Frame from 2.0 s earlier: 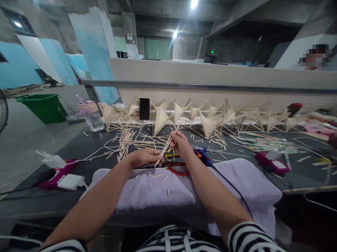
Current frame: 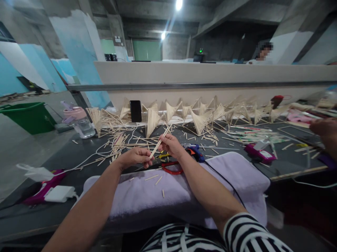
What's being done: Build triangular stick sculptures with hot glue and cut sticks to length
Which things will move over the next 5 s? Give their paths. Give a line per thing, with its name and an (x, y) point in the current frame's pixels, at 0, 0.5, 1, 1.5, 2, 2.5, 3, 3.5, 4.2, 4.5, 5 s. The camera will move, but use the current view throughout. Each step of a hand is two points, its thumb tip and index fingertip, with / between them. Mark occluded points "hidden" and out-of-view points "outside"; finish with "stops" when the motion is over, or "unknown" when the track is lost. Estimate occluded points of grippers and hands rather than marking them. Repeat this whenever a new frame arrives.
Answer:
bundle of thin wooden sticks: (158, 144) (159, 143) (147, 154) (145, 159) (133, 149) (133, 150) (131, 147) (133, 148) (129, 146) (130, 150) (152, 144)
left hand: (151, 160)/(153, 160) (149, 162)/(153, 160) (151, 142)/(157, 141) (150, 142)/(154, 145) (129, 133)/(131, 135) (129, 134)/(130, 134) (127, 134)/(128, 134) (129, 134)/(130, 134) (124, 133)/(126, 134) (126, 133)/(128, 134) (151, 148)/(150, 155)
right hand: (162, 137)/(160, 139) (161, 138)/(160, 140) (146, 154)/(144, 154) (145, 156)/(144, 158) (143, 164)/(138, 165) (141, 167)/(140, 171) (143, 163)/(138, 169) (144, 164)/(142, 170) (140, 162)/(140, 167) (139, 165)/(139, 170) (155, 142)/(152, 141)

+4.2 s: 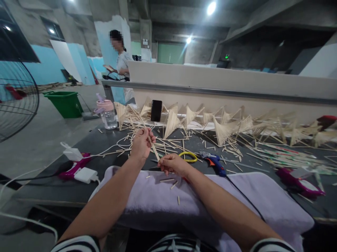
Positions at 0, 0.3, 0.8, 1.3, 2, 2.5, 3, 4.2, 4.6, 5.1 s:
bundle of thin wooden sticks: (152, 143) (153, 147) (175, 145) (174, 150) (173, 150) (171, 148) (158, 138) (143, 144) (147, 142) (151, 145)
scissors with red and yellow handles: (184, 160) (184, 160) (184, 160) (184, 160) (184, 160) (184, 160) (184, 162) (191, 144) (177, 147) (176, 149)
left hand: (149, 129)/(150, 131) (153, 130)/(154, 131) (173, 149)/(171, 156) (173, 153)/(170, 159) (173, 153)/(169, 158) (168, 151)/(164, 154) (158, 143)/(156, 143) (153, 133)/(152, 137) (157, 134)/(158, 137) (161, 140)/(159, 143)
right hand: (160, 161)/(158, 166) (158, 164)/(157, 168) (178, 144)/(175, 142) (177, 152)/(175, 153) (175, 154)/(174, 154) (175, 149)/(173, 150) (182, 174)/(179, 167) (192, 161)/(183, 141) (172, 152)/(172, 144) (172, 153)/(172, 145)

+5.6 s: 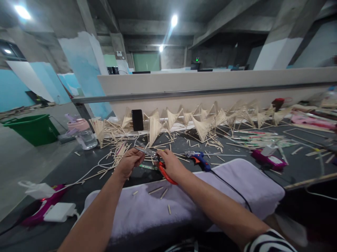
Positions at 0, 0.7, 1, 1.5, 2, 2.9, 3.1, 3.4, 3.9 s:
bundle of thin wooden sticks: (137, 157) (140, 154) (139, 153) (142, 152) (141, 153) (144, 149) stops
left hand: (144, 153)/(141, 158) (146, 152)/(144, 160) (146, 151)/(145, 156) (146, 151)/(146, 157) (147, 152)/(147, 160) (146, 151)/(148, 152) (147, 151)/(148, 153) stops
right hand: (157, 162)/(155, 153) (163, 166)/(158, 158) (161, 165)/(157, 155) (162, 165)/(157, 158) (164, 163)/(159, 155) stops

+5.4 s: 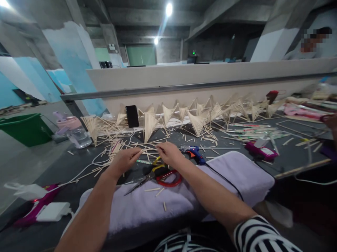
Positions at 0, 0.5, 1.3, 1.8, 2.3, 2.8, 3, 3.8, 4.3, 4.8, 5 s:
bundle of thin wooden sticks: (142, 150) (151, 158) (134, 146) (132, 146) (113, 144) (122, 158) (124, 157) (125, 158) (130, 157) (128, 156) (128, 154)
left hand: (142, 154)/(141, 157) (150, 160)/(148, 164) (135, 147)/(134, 149) (132, 146)/(132, 149) (117, 141)/(120, 142) (124, 141)/(127, 139) (126, 141)/(130, 140) (120, 139)/(124, 139) (124, 141)/(127, 145) (120, 139)/(124, 142) (125, 140)/(128, 141)
right hand: (158, 153)/(154, 151) (157, 163)/(156, 162) (162, 153)/(161, 151) (155, 150)/(154, 150) (151, 148)/(150, 149) (144, 155)/(143, 156) (144, 158)/(143, 159) (143, 162)/(143, 163) (139, 167)/(139, 168) (133, 172)/(133, 176) (135, 171)/(134, 174)

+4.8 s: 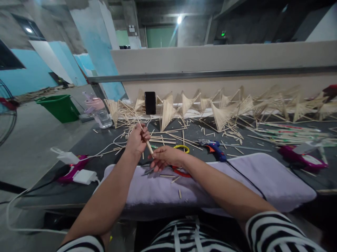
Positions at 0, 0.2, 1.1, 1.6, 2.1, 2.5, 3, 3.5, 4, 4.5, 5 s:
bundle of thin wooden sticks: (147, 140) (148, 138) (152, 133) (153, 132) (153, 132) (153, 132) (152, 132) (153, 133) (154, 134) (155, 133) (149, 137)
left hand: (141, 122)/(144, 126) (146, 124)/(148, 125) (156, 131)/(155, 130) (158, 132)/(157, 130) (157, 130)/(157, 128) (156, 130)/(156, 128) (156, 131)/(157, 129) (157, 132)/(158, 130) (158, 133)/(159, 131) (159, 133)/(159, 132) (148, 125)/(151, 124)
right hand: (152, 156)/(150, 159) (154, 155)/(152, 158) (159, 155)/(156, 154) (158, 152)/(155, 154) (159, 153)/(155, 153) (160, 156)/(157, 155) (159, 158)/(155, 154) (160, 159)/(156, 155) (159, 158)/(156, 155) (153, 154)/(155, 156) (150, 158)/(153, 160)

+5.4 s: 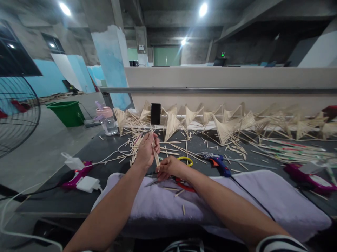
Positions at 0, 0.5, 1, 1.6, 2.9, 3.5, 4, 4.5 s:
bundle of thin wooden sticks: (155, 150) (152, 153) (145, 152) (137, 149) (153, 151) (156, 153) (156, 152) (157, 148)
scissors with red and yellow handles: (173, 177) (173, 177) (174, 173) (181, 157) (179, 152) (180, 153) stops
left hand: (153, 135)/(156, 137) (152, 134)/(155, 137) (149, 133)/(151, 137) (141, 129)/(143, 133) (163, 143)/(159, 150) (165, 147)/(166, 153) (165, 145)/(166, 153) (165, 145)/(162, 153)
right hand: (154, 170)/(157, 172) (159, 166)/(157, 166) (182, 168)/(176, 167) (182, 154)/(178, 147) (178, 160)/(175, 146) (180, 160)/(176, 148) (178, 159)/(176, 151) (182, 162)/(177, 156)

